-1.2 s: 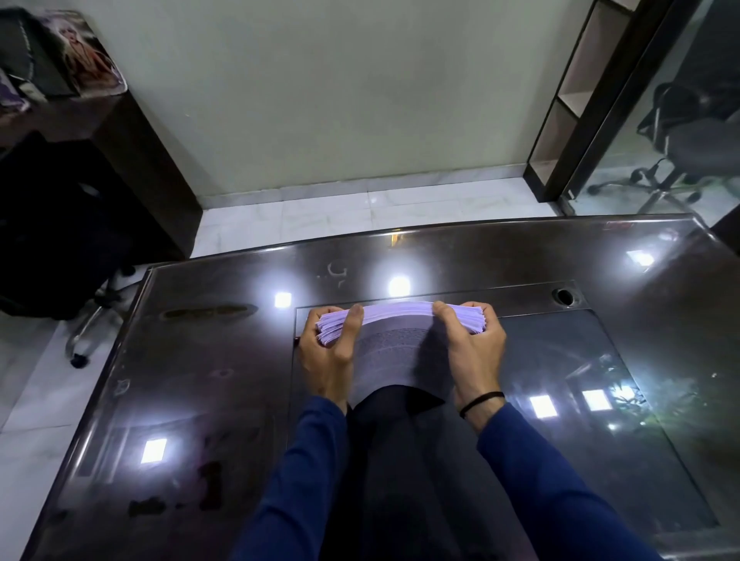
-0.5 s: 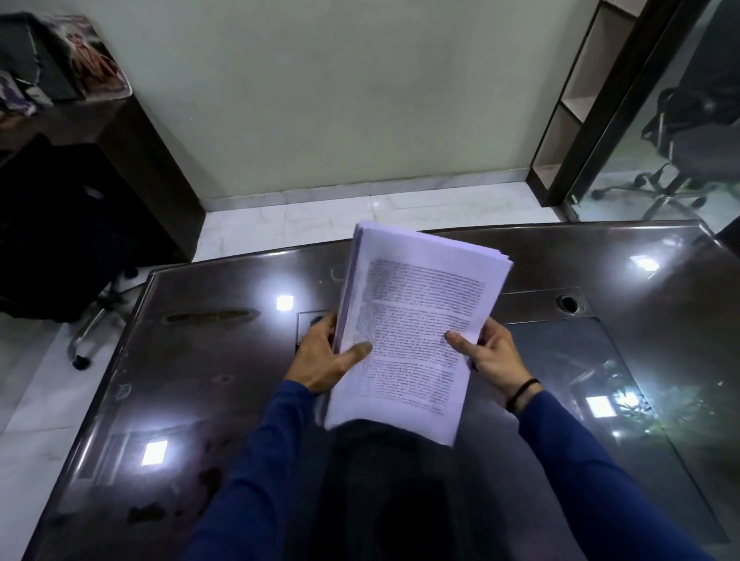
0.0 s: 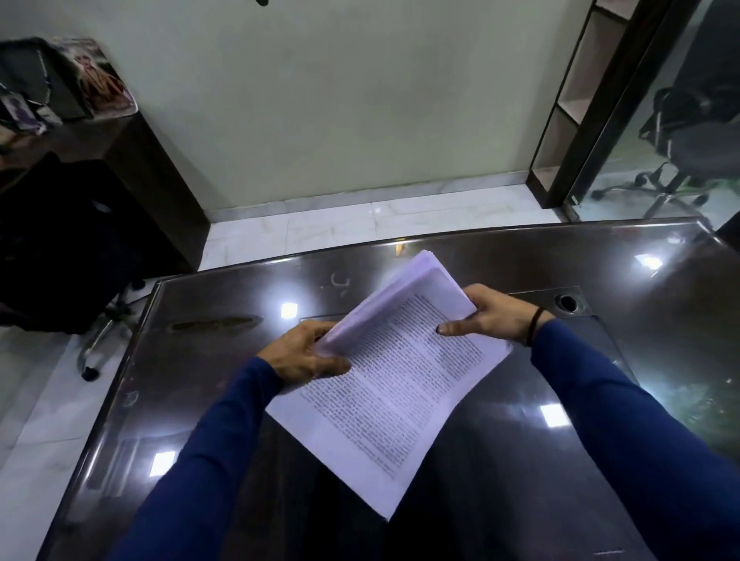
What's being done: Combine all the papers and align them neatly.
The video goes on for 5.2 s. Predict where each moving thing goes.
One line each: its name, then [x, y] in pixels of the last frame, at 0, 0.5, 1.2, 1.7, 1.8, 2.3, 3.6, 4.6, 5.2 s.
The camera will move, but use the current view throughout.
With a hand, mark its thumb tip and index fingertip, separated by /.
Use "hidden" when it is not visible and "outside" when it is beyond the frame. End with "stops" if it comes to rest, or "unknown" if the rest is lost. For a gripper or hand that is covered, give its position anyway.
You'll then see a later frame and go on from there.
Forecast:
stack of printed papers: [391, 379] [410, 341] [420, 333] [421, 335] [424, 336] [425, 335] [411, 374] [430, 377] [427, 354]
left hand: [351, 365]/[357, 350] [359, 355]/[348, 342] [379, 358]/[373, 343] [373, 311]/[359, 333] [375, 312]/[359, 336] [390, 306]/[353, 309] [370, 370]/[360, 343] [397, 372]/[394, 353] [400, 347]/[381, 347]
right hand: [440, 334]/[432, 317] [465, 332]/[467, 325] [461, 352]/[476, 333] [494, 311]/[490, 338] [493, 304]/[488, 336] [464, 306]/[485, 331] [452, 354]/[448, 338] [461, 360]/[453, 353] [454, 339]/[463, 331]

